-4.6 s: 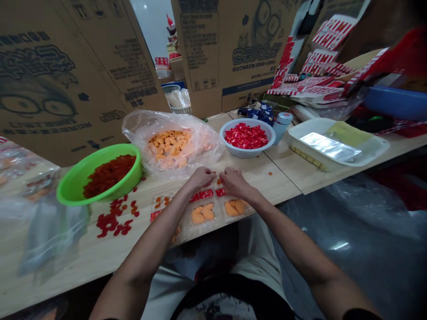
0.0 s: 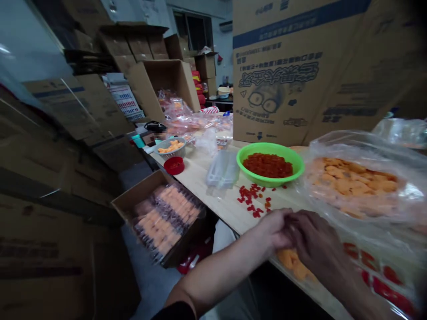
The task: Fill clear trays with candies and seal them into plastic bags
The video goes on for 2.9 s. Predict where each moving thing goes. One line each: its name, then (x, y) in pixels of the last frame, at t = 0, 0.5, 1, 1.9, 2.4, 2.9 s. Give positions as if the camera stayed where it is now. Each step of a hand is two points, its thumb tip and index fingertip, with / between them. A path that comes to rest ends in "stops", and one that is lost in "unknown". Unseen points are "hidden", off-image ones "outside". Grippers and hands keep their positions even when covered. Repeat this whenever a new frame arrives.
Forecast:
right hand: (300, 230)/(292, 218) (376, 284)/(358, 274) outside outside outside outside

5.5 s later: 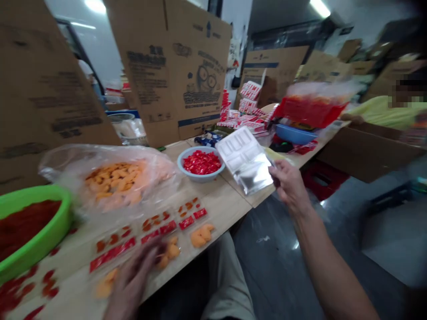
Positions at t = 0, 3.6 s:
stack of empty clear trays: (245, 160) (218, 201)
left hand: (160, 249)/(162, 242) (105, 273)/(102, 266)
right hand: (266, 167)/(268, 164) (209, 219)/(209, 195)

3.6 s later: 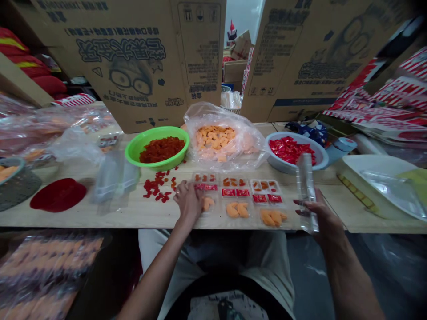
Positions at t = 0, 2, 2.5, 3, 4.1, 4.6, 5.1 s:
stack of empty clear trays: (307, 191) (242, 201) (245, 203) (286, 186) (260, 201) (261, 199) (343, 210)
left hand: (199, 190)/(197, 185) (247, 205)/(243, 202) (245, 204)/(241, 206) (243, 204)/(224, 186) (265, 201)/(260, 199) (268, 203)/(263, 206) (268, 194)/(262, 197)

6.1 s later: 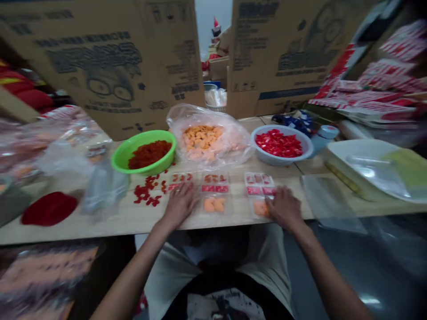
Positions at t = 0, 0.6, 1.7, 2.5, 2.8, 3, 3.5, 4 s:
clear tray of candies: (180, 188) (202, 202) (199, 200) (196, 200) (194, 201) (192, 202) (196, 210) (223, 204)
clear tray of candies: (215, 193) (227, 192) (238, 194) stops
clear tray of candies: (261, 195) (271, 196) stops
small clear plastic bag: hidden hidden (102, 188) (143, 199) (185, 188) (189, 184) (139, 195) (168, 192)
left hand: (198, 200)/(200, 189) (212, 198)/(206, 183) (100, 207)/(102, 207) (151, 213)/(157, 210) (187, 209)/(195, 208) (183, 207)/(189, 210) (131, 202)/(130, 196) (172, 206)/(176, 200)
right hand: (268, 196)/(278, 187) (228, 203)/(224, 188) (198, 218)/(196, 202) (206, 199)/(210, 183) unknown

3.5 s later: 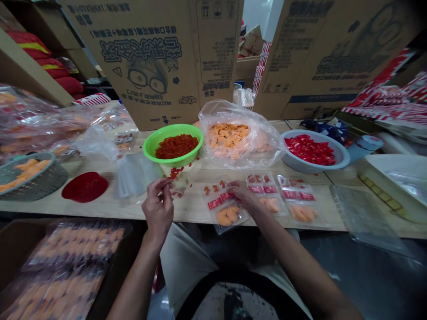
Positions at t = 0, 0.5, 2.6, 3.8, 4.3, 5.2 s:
clear tray of candies: (224, 204) (255, 202) (230, 210) (222, 205) (213, 190) (215, 185)
small clear plastic bag: (177, 182) (198, 183) (222, 199) (221, 199) (213, 188) (215, 185)
left hand: (169, 188)/(168, 181) (203, 197)/(206, 192) (235, 243)/(229, 199) (223, 231)/(214, 211) (209, 219)/(210, 201) (251, 225)/(261, 210)
right hand: (228, 193)/(229, 190) (255, 189)/(257, 187) unknown

